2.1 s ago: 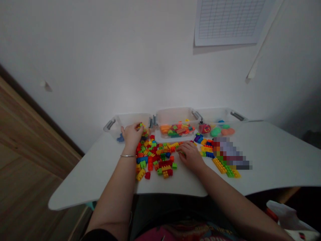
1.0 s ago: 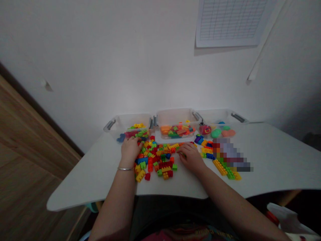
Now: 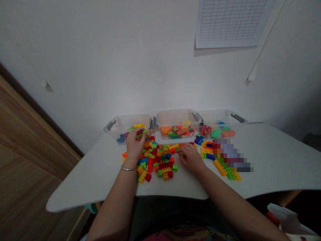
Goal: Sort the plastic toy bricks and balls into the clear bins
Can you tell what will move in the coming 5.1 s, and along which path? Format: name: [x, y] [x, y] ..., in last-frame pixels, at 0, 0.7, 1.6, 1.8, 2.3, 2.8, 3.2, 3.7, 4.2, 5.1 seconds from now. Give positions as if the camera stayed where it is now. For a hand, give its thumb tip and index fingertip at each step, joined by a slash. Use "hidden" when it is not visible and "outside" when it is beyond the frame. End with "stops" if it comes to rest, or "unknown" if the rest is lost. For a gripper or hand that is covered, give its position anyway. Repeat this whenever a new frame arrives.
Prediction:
light green brick: [144, 133] [136, 128] hidden hidden hidden hidden hidden hidden hidden hidden
red brick: hidden hidden hidden hidden hidden hidden hidden [163, 154] [176, 154] [211, 124]
left hand: [144, 133]/[144, 130] [135, 126]/[135, 128] [156, 154]/[157, 150] [156, 152]/[158, 150] [153, 155]/[157, 155] [155, 159]/[156, 158] [154, 157]/[156, 158] [159, 154]/[161, 153] [172, 156]/[172, 155] [168, 154]/[169, 152]
right hand: [181, 155]/[177, 154] [181, 155]/[177, 154] [181, 155]/[177, 155] [181, 155]/[177, 155] [181, 155]/[177, 155] [181, 155]/[177, 155] [181, 155]/[177, 155] [180, 154]/[177, 154] [177, 158]/[175, 152] [211, 122]/[212, 125]

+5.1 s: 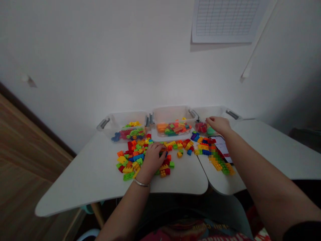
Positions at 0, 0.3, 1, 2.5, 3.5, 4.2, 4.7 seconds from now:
chunky yellow brick: hidden hidden hidden [141, 120] [162, 116] hidden hidden
left hand: [165, 152]/[166, 150] [165, 152]/[166, 151] [166, 153]/[168, 152] [140, 125]/[137, 120] [161, 120]/[160, 117] [163, 125]/[165, 119] [169, 151]/[170, 140]
right hand: [207, 119]/[208, 122] [207, 119]/[208, 122] [188, 146]/[189, 140] [181, 153]/[178, 148] [181, 153]/[178, 150] [181, 153]/[178, 152] [182, 153]/[179, 149]

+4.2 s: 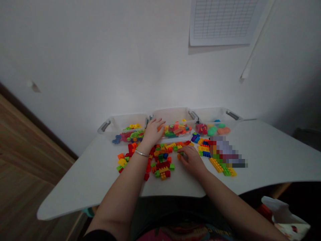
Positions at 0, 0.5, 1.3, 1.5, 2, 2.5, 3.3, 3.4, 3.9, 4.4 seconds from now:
golden yellow brick: [179, 157] [179, 157] [180, 153] [189, 147] [189, 114] [180, 125] hidden hidden hidden hidden
left hand: [163, 127]/[165, 121] [169, 153]/[169, 142] [166, 155]/[168, 152] stops
right hand: [181, 155]/[178, 154] [182, 155]/[179, 151] [181, 155]/[179, 151] [186, 148]/[184, 143] [188, 116]/[186, 113] [181, 122]/[178, 123] [179, 152]/[179, 146] [179, 153]/[178, 147] [179, 154]/[177, 146] [180, 153]/[177, 151]

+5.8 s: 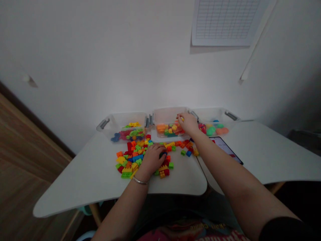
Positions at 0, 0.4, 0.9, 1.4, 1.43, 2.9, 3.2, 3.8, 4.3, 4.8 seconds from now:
small toy brick: hidden hidden [174, 148] [175, 149] [174, 149] [180, 119] hidden hidden hidden hidden
right hand: [178, 117]/[177, 118] [182, 120]/[180, 116] [175, 150]/[172, 146] [175, 151]/[174, 149] [175, 151]/[174, 149] [178, 118]/[179, 118] [179, 118]/[178, 115] [175, 149]/[171, 143] [175, 148]/[171, 142] [177, 147]/[174, 143]

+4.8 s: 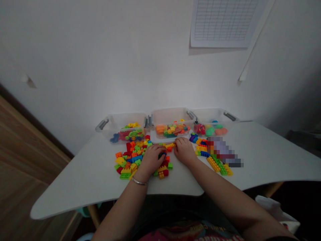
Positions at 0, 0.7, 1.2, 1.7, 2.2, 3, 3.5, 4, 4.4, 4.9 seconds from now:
long yellow brick: [170, 145] [171, 145] [166, 147] [180, 129] [181, 113] [180, 122] stops
orange brick: hidden hidden hidden [163, 151] [163, 151] [163, 151] [163, 151] [167, 150] [171, 148] [182, 119]
left hand: [164, 155]/[167, 150] [164, 155]/[166, 151] [165, 152]/[163, 150] [165, 153]/[163, 154] [165, 153]/[164, 153] [165, 151]/[162, 156] [165, 153]/[164, 154] [165, 152]/[165, 152] [164, 153]/[165, 150] [164, 154]/[164, 148]
right hand: [176, 148]/[174, 144] [176, 148]/[176, 146] [170, 150]/[170, 148] [181, 136]/[181, 130] [180, 116]/[184, 114] [175, 140]/[172, 133] [169, 158]/[160, 151] [169, 154]/[167, 150] [171, 151]/[170, 147] [181, 122]/[182, 117]

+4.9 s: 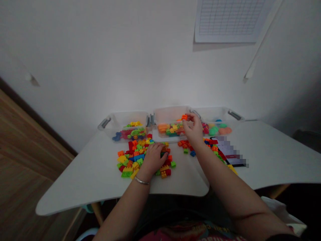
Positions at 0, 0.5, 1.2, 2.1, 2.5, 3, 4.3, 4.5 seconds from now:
orange brick: [185, 117] [177, 116] hidden hidden hidden hidden hidden hidden
amber yellow brick: [166, 145] [166, 145] [166, 145] [167, 145] [173, 145] [173, 148] [185, 115] [185, 116]
right hand: [184, 120]/[184, 115] [175, 118]/[175, 114] [184, 120]/[181, 119] [175, 149]/[166, 144] [178, 149]/[174, 146] [175, 150]/[171, 146] [186, 116]/[186, 113] [186, 116]/[185, 114]

